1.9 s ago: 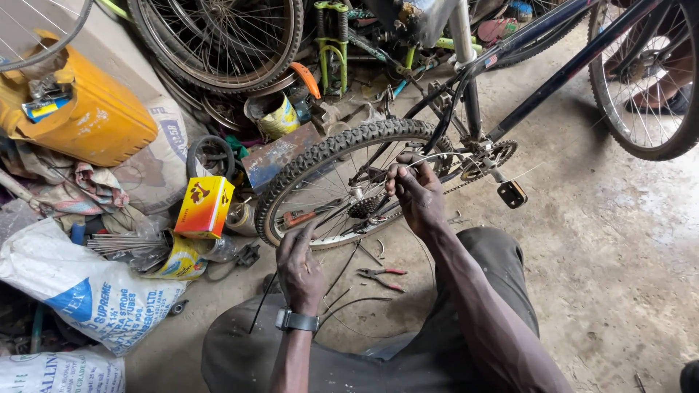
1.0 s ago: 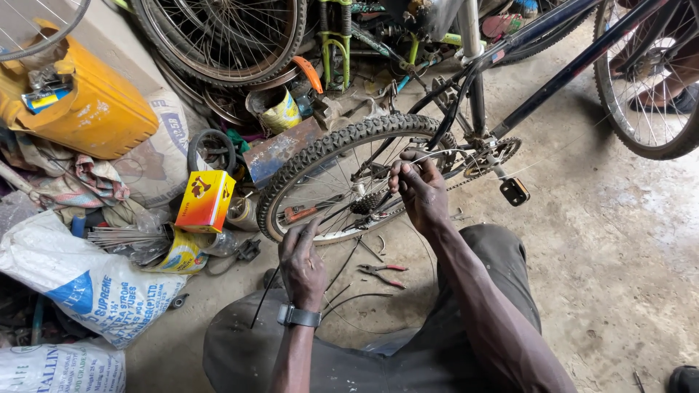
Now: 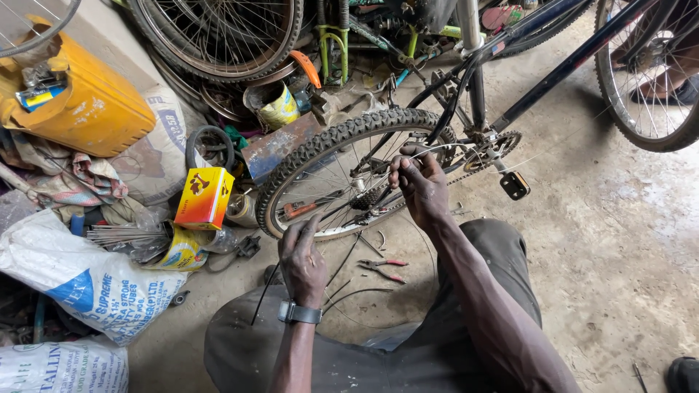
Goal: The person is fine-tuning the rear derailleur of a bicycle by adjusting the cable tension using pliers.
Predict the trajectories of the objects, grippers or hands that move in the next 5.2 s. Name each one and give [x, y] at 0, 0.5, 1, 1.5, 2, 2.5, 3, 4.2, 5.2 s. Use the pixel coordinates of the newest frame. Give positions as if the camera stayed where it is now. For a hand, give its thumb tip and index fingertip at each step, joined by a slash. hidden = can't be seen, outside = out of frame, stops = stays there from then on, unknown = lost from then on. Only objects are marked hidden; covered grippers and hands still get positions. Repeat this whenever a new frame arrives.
black cable housing: [276, 270] [304, 261] [318, 261] [316, 256] [330, 251] [322, 266] [324, 264] [324, 236] [322, 233]
thin silver inner cable: [448, 145] [439, 150] [434, 158] [433, 159] [429, 165] [430, 169] [423, 177] [437, 171] [472, 183]
left hand: [308, 235]/[324, 213] [341, 227]/[351, 205] [359, 221]/[366, 205] [356, 224]/[367, 209] [356, 223]/[366, 213] [357, 223]/[365, 213] [359, 221]/[369, 211] [373, 215]/[380, 207] [374, 205]/[372, 191]
right hand: [405, 159]/[405, 148] [388, 173]/[388, 164] [378, 195]/[381, 178] [375, 201]/[378, 184] [368, 204]/[371, 187] [377, 188]/[366, 188] [364, 196]/[353, 191] [378, 194]/[361, 182] [382, 191]/[369, 173]

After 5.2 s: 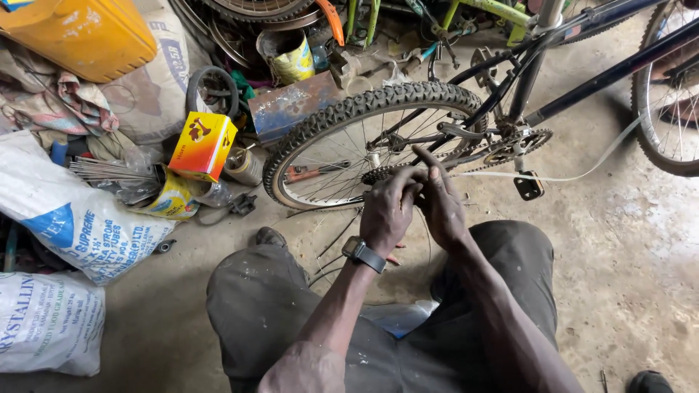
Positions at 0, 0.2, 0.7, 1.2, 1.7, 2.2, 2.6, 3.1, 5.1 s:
black cable housing: [355, 204] [351, 211] [488, 162] [485, 187] [483, 233] [484, 227] [457, 206] [551, 158] outside
thin silver inner cable: [535, 178] [534, 161] [602, 138] [606, 131] [598, 50] [590, 60] [608, 44] [679, 2] outside
left hand: [417, 184]/[419, 168] [415, 188]/[407, 164] [283, 250]/[286, 244] [221, 240]/[222, 240] [370, 241]/[369, 241] [420, 314]/[429, 318] [390, 284]/[394, 285] [465, 315]/[476, 296] outside
right hand: [431, 170]/[416, 148] [433, 167]/[418, 161] [524, 132]/[502, 126] [500, 165]/[483, 157] [499, 167]/[481, 155] [536, 124]/[512, 115] [482, 168]/[478, 141] [580, 121]/[587, 90] outside

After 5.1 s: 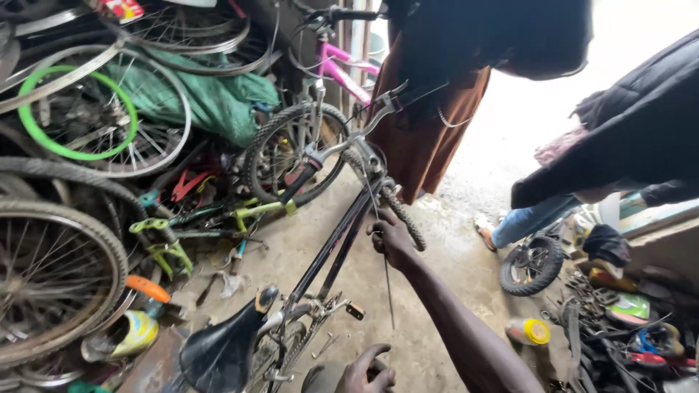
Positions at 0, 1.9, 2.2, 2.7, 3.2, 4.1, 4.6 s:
black cable housing: [386, 262] [336, 155] [347, 136] [376, 142] [355, 122] [321, 136] [343, 172]
thin silver inner cable: [367, 180] [341, 302] [352, 267] [369, 213] hidden hidden hidden
left hand: [388, 372]/[390, 350] [390, 304]/[399, 304] [317, 270]/[323, 263] [332, 235]/[335, 232] [346, 197]/[352, 193] [336, 169]/[332, 166] [337, 178]/[340, 179]
right hand: [381, 222]/[374, 205] [337, 153]/[332, 155] [355, 141]/[353, 136] [393, 160]/[388, 150] [371, 146]/[365, 137] [351, 169]/[351, 168] [344, 154]/[347, 156]

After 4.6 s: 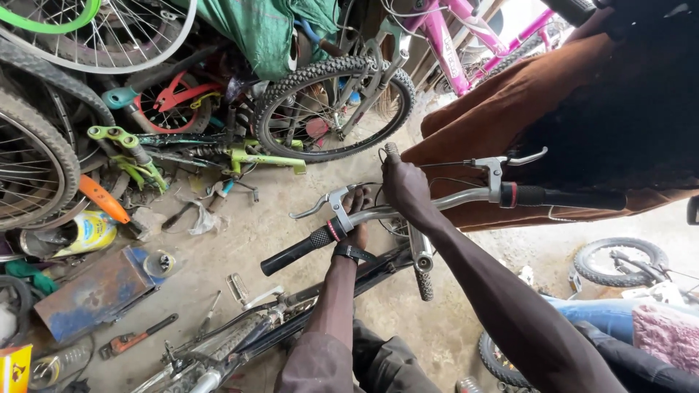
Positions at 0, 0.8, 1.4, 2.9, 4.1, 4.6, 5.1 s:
black cable housing: [369, 186] [379, 187] [385, 217] [383, 257] [403, 269] [400, 252] [389, 236]
thin silver inner cable: hidden hidden hidden [310, 373] [384, 368] outside [299, 335]
left hand: [358, 191]/[361, 186] [366, 207]/[372, 210] [350, 254]/[356, 254] [255, 385]/outside outside [367, 382]/[379, 377] outside
right hand: [383, 167]/[384, 168] [381, 173]/[385, 168] [387, 273]/[380, 265] [384, 261]/[376, 256] [399, 294]/[387, 289] [387, 281]/[381, 278] [398, 237]/[393, 235]

